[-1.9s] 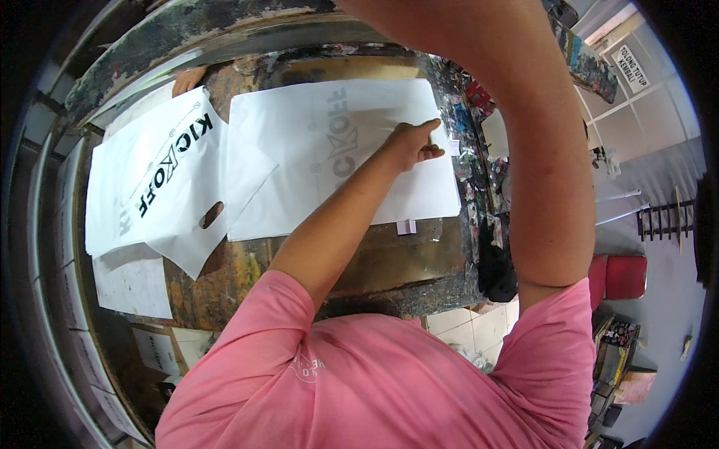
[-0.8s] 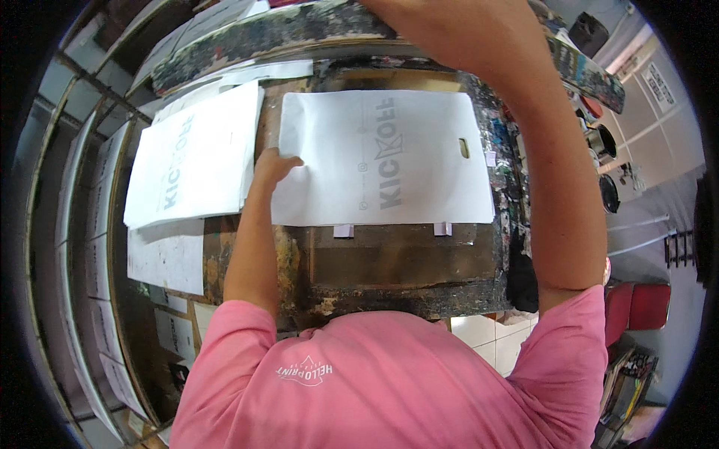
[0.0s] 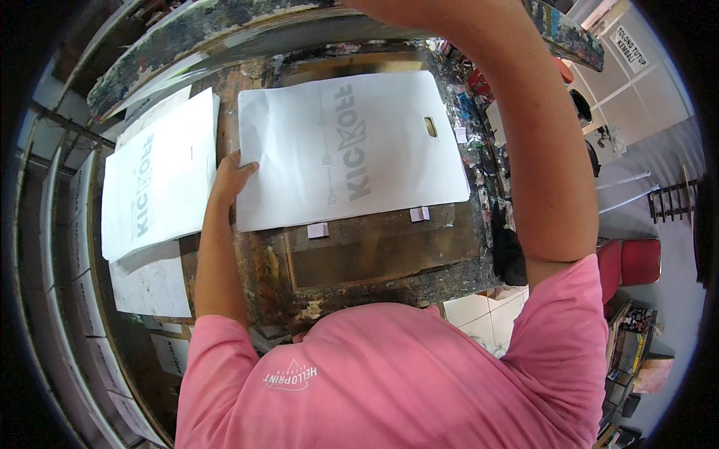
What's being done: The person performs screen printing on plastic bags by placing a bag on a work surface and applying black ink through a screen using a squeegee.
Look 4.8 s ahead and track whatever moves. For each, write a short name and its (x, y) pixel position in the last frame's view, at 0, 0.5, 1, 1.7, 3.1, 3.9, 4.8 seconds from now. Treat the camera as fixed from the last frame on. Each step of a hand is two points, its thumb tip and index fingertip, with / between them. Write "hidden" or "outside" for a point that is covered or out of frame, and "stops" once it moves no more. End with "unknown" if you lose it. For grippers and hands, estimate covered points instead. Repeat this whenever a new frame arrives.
ink-stained screen printing frame: (326, 13) hidden hidden (318, 43) (355, 154) (361, 148) (300, 49)
wooden squeegee: hidden hidden hidden hidden (340, 89) (371, 219) (256, 15)
left hand: (256, 162)/(249, 153) (260, 158)/(243, 155) (260, 161)/(240, 153) (257, 163)/(236, 153) (240, 279)/(288, 275) (236, 266)/(285, 255) (318, 216)/(274, 188)

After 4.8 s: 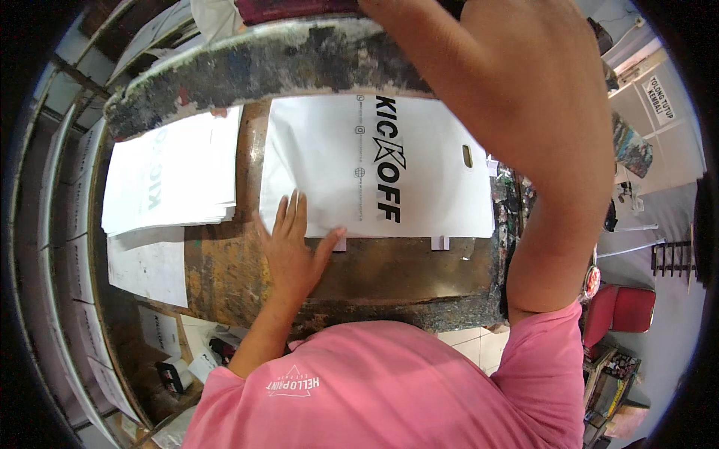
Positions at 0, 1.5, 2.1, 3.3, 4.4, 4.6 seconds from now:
ink-stained screen printing frame: (359, 54) (380, 158) (376, 164) (296, 53) (305, 36) (310, 28)
wooden squeegee: (337, 6) (388, 245) (388, 87) outside outside outside
white KICKOFF plastic bag: (380, 165) (187, 183) (187, 183) hidden hidden hidden
white KICKOFF plastic bag: hidden hidden hidden (330, 164) (198, 178) (160, 170)
left hand: (339, 230)/(296, 193) (259, 277)/(306, 267) (259, 291)/(306, 272) (345, 251)/(293, 215) (114, 190)/(107, 172) (92, 185)/(84, 170)
right hand: (393, 0)/(444, 19) (375, 260)/(376, 234) (373, 100)/(384, 92) outside/(460, 1) outside outside

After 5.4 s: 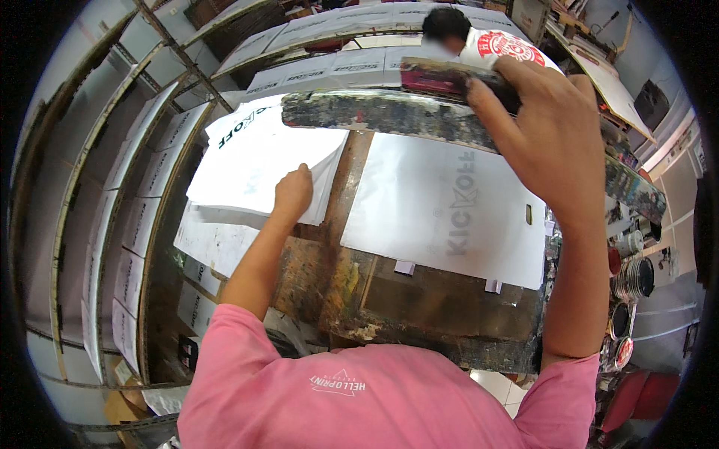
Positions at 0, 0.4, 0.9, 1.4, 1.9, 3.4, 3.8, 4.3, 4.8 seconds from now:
ink-stained screen printing frame: (466, 121) (465, 126) (452, 106) (478, 117) (485, 98) (512, 111) (479, 99) (456, 202) (455, 212)
wooden squeegee: (477, 81) (476, 86) (484, 74) (482, 80) (468, 68) hidden hidden (463, 221) (465, 145)
white KICKOFF plastic bag: (264, 171) (262, 166) (267, 170) (356, 188) (449, 205) hidden (425, 216) hidden hidden
left hand: (305, 177)/(300, 179) (300, 174)/(299, 179) (297, 175)/(294, 180) (439, 199)/(439, 191) (522, 244)/(526, 234) unknown
right hand: (481, 89)/(505, 73) (476, 93)/(505, 80) (490, 81)/(512, 55) (474, 78)/(504, 79) (474, 44)/(515, 84) (471, 52)/(499, 81) (480, 63)/(510, 92) (455, 225)/(451, 204) (450, 147)/(455, 137)

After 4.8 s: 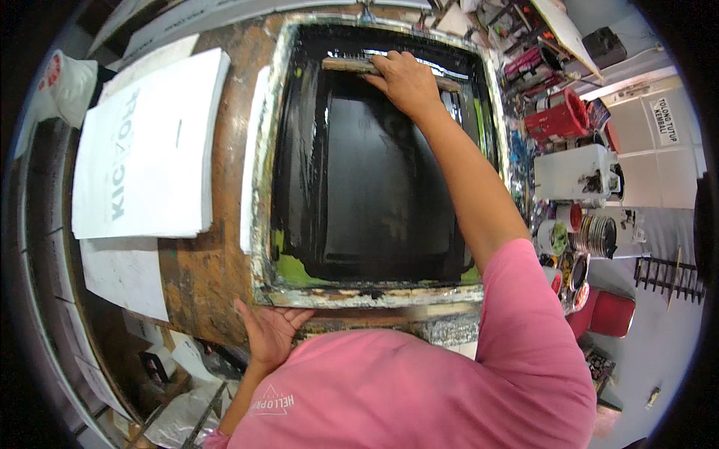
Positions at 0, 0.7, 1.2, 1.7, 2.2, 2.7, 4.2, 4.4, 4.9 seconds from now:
ink-stained screen printing frame: (382, 163) (393, 166) (405, 161) (414, 34) (413, 78) (460, 18) (387, 168) (383, 162) (376, 159)
wooden squeegee: (391, 74) (400, 256) (440, 255) (487, 210) (612, 37) hidden (391, 211) (391, 121) (400, 171)
white KICKOFF plastic bag: hidden hidden hidden hidden (236, 214) (162, 411) (162, 411) hidden hidden
left hand: (231, 298)/(288, 283) (229, 290)/(288, 271) (269, 326)/(261, 252) (351, 227)/(300, 178) (118, 267)/(92, 242) (297, 230)/(288, 195) (218, 304)/(276, 287) (218, 313)/(275, 291) (235, 306)/(282, 276)
right hand: (369, 78)/(376, 64) (376, 271)/(391, 255) (414, 276)/(464, 259) unknown

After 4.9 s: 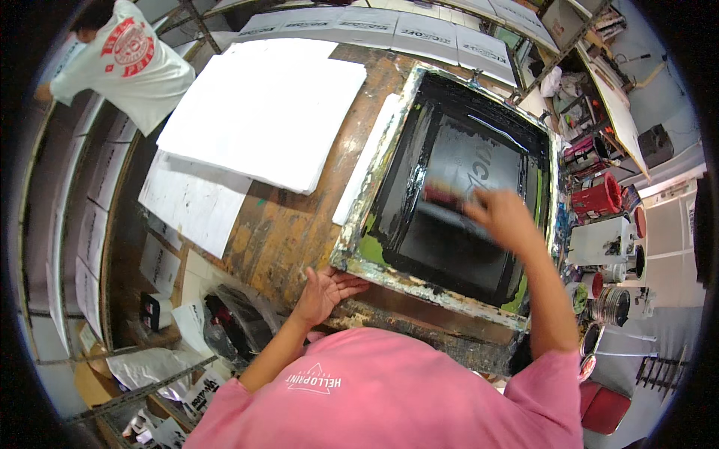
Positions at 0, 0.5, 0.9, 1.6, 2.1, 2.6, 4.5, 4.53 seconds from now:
ink-stained screen printing frame: (461, 193) (477, 169) (503, 130) (524, 114) (510, 156) (464, 197) (495, 119) (495, 117)
wooden squeegee: (477, 205) (528, 207) (577, 115) (597, 100) (563, 154) (493, 135) hidden hidden
white KICKOFF plastic bag: (556, 238) (556, 238) (556, 238) (361, 184) (275, 156) (275, 156) hidden hidden
white KICKOFF plastic bag: hidden hidden hidden (570, 229) (570, 229) hidden (473, 211) (474, 211)
left hand: (304, 265)/(351, 260) (291, 258)/(365, 199) (396, 256)/(370, 209) (232, 153)/(227, 118) (262, 143)/(277, 124) (319, 251)/(353, 260) (406, 257)/(377, 208) (409, 256)/(379, 206)
right hand: (467, 208)/(478, 201) (523, 231)/(547, 206) (588, 128)/(606, 148) (607, 108)/(622, 144) (559, 168)/(587, 157) (483, 136)/(481, 120) (591, 117)/(599, 168) (588, 106)/(598, 165)

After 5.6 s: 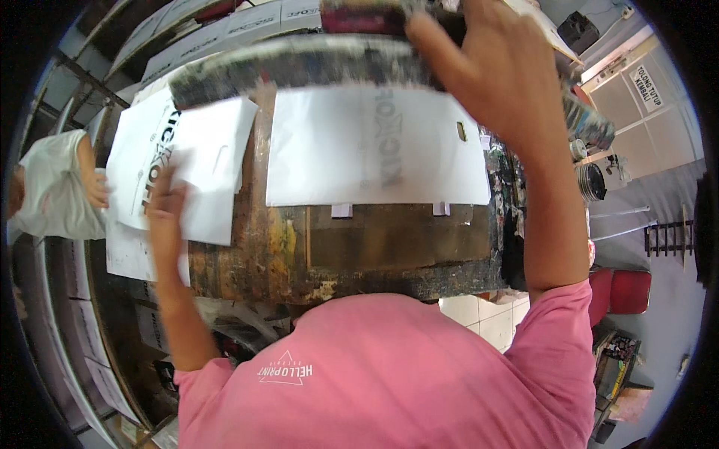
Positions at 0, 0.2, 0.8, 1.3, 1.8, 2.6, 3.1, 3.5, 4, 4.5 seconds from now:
ink-stained screen printing frame: (388, 62) (385, 129) (380, 142) (382, 140) (387, 133) (394, 52) (370, 34) (357, 33) (384, 116) (380, 140)
wooden squeegee: (410, 16) (411, 177) (387, 133) (381, 55) (402, 202) outside outside outside (413, 164) (391, 187)
white KICKOFF plastic bag: (380, 146) (380, 146) (380, 146) (380, 146) (380, 146) (380, 146) (363, 134) (221, 184) (191, 189) (191, 189)
left hand: (185, 187)/(165, 165) (211, 243)/(294, 208) (256, 262)/(304, 261) (246, 271)/(299, 252) (249, 258)/(302, 243) (341, 221)/(298, 187) (255, 161)/(235, 140) (126, 222)/(112, 205) (218, 236)/(295, 188) (253, 259)/(302, 257)
right hand: (423, 26)/(448, 14) (407, 195)/(413, 163) (370, 148)/(375, 129) (360, 60)/(368, 54) (378, 217)/(387, 194) outside/(460, 1) outside outside (414, 186)/(413, 129) (380, 206)/(377, 176)

